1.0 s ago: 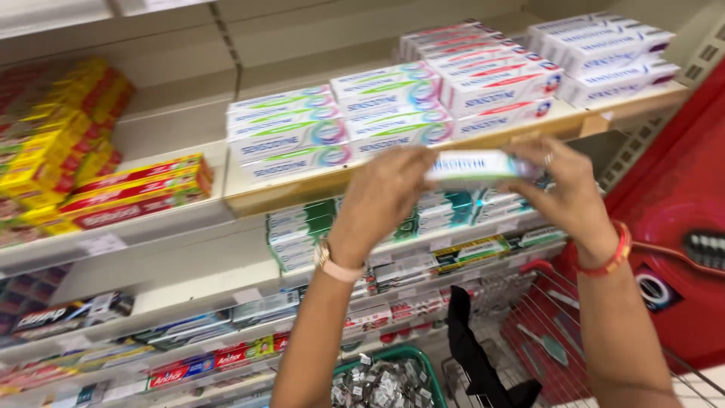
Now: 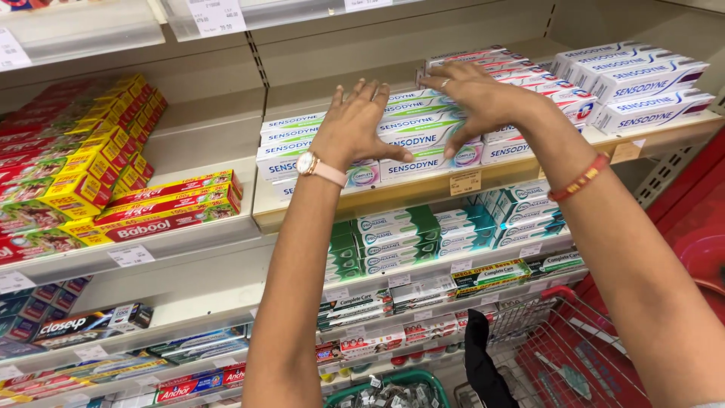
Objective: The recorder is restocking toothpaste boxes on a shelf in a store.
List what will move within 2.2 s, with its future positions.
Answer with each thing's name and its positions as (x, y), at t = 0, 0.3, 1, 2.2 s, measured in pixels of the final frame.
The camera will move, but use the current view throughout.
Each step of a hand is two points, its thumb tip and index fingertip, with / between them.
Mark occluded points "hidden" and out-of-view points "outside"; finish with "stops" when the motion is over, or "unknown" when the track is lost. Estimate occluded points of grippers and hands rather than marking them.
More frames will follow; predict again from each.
white and green Sensodyne toothpaste box: (410, 103) (410, 103) (412, 107) (393, 110)
left hand: (408, 169)/(382, 83) (402, 170)/(384, 86) (405, 171)/(387, 90) (228, 126)/(263, 124)
right hand: (453, 158)/(422, 79) (452, 161)/(415, 82) (456, 164)/(420, 91) (391, 156)/(387, 94)

